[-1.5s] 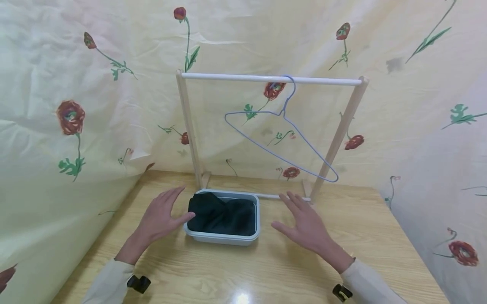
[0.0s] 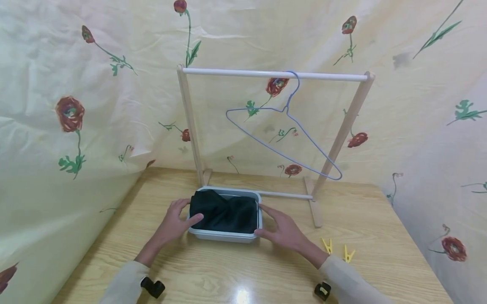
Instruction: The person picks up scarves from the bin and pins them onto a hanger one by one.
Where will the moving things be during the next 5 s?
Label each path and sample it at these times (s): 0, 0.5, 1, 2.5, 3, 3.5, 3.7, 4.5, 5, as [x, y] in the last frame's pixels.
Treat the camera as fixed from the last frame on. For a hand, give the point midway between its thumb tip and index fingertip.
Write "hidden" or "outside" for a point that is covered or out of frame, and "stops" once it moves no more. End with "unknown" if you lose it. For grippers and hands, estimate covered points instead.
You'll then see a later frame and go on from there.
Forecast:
dark green fringed scarf: [223, 212] [223, 212] [225, 212] [225, 213] [224, 212] [221, 210] [221, 209] [217, 205] [217, 200]
left hand: [206, 208] [212, 205] [213, 200] [215, 203] [215, 201] [215, 194] [215, 192] [212, 180] [211, 173]

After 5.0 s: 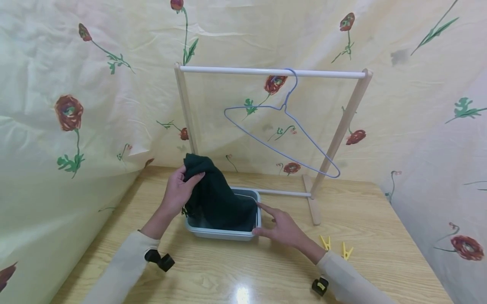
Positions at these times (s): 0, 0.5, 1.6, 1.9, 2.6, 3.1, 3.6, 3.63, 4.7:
dark green fringed scarf: [216, 198] [216, 192] [216, 179] [216, 177] [218, 174] [225, 175] [230, 179] [231, 179] [229, 196]
left hand: [210, 171] [210, 162] [204, 138] [205, 133] [208, 127] [215, 128] [220, 130] [219, 131] [216, 149]
right hand: [263, 216] [263, 216] [264, 216] [269, 212] [285, 182] [308, 142] [316, 127] stops

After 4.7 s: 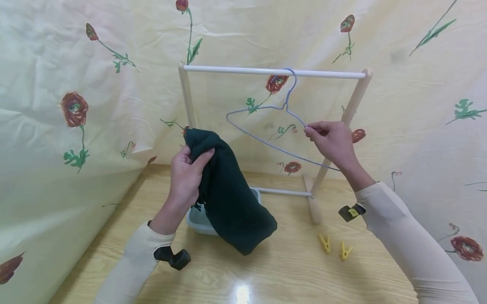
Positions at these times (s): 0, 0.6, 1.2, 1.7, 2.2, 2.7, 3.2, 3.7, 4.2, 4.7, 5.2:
dark green fringed scarf: [230, 193] [235, 199] [236, 200] [238, 201] [241, 204] [241, 197] [241, 183] [237, 167] [235, 151] [237, 153] [241, 161]
blue wire hanger: [285, 118] [285, 110] [288, 101] [286, 109] [281, 130] [274, 145] [268, 154] [264, 157] [259, 160] stops
left hand: [218, 147] [224, 154] [227, 155] [227, 153] [229, 150] [229, 142] [226, 126] [217, 108] [212, 86] [218, 91] [227, 106]
right hand: [314, 129] [318, 121] [323, 111] [324, 119] [319, 138] [309, 156] [302, 164] [298, 168] [293, 172] [291, 175] [288, 174]

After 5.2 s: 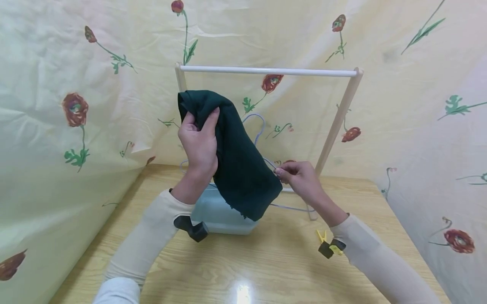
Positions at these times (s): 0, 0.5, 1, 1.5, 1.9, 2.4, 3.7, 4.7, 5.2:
dark green fringed scarf: [236, 158] [239, 164] [240, 167] [242, 170] [245, 170] [250, 175] [246, 182] [240, 182] [237, 181]
blue wire hanger: [253, 156] [251, 155] [253, 151] [257, 146] [256, 143] [257, 142] [256, 140] [258, 139] [255, 142]
left hand: [222, 105] [228, 116] [231, 124] [236, 130] [241, 133] [245, 139] [237, 151] [227, 147] [217, 147]
right hand: [284, 171] [281, 169] [285, 162] [289, 157] [288, 155] stops

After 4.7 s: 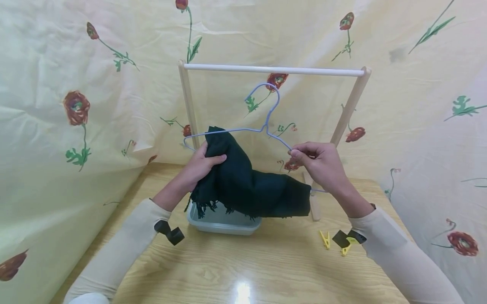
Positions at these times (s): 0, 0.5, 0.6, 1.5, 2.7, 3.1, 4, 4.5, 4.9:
dark green fringed scarf: [244, 182] [241, 182] [240, 182] [241, 185] [245, 189] stops
left hand: [231, 147] [221, 147] [220, 149] [223, 161] [213, 159] [214, 160] [270, 180] [276, 182] [274, 177]

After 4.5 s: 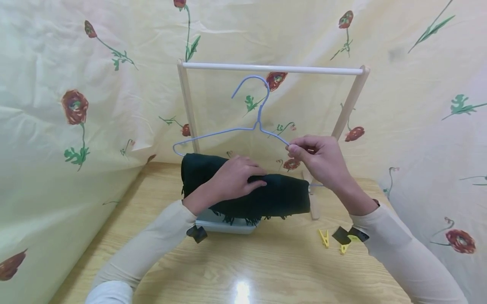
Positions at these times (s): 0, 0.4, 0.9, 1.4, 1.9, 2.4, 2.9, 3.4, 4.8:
dark green fringed scarf: [245, 190] [245, 190] [244, 196] [244, 195] [243, 193] [240, 197] [241, 198] [241, 197] [244, 204]
blue wire hanger: [256, 138] [254, 136] [247, 141] [250, 139] [248, 139] [246, 141] [245, 142] [244, 143] [244, 146]
left hand: [275, 181] [273, 176] [277, 178] [275, 183] [270, 187] [292, 189] [291, 185] [292, 190] [304, 193]
right hand: [296, 148] [293, 148] [288, 151] [290, 149] [288, 149] [286, 150] stops

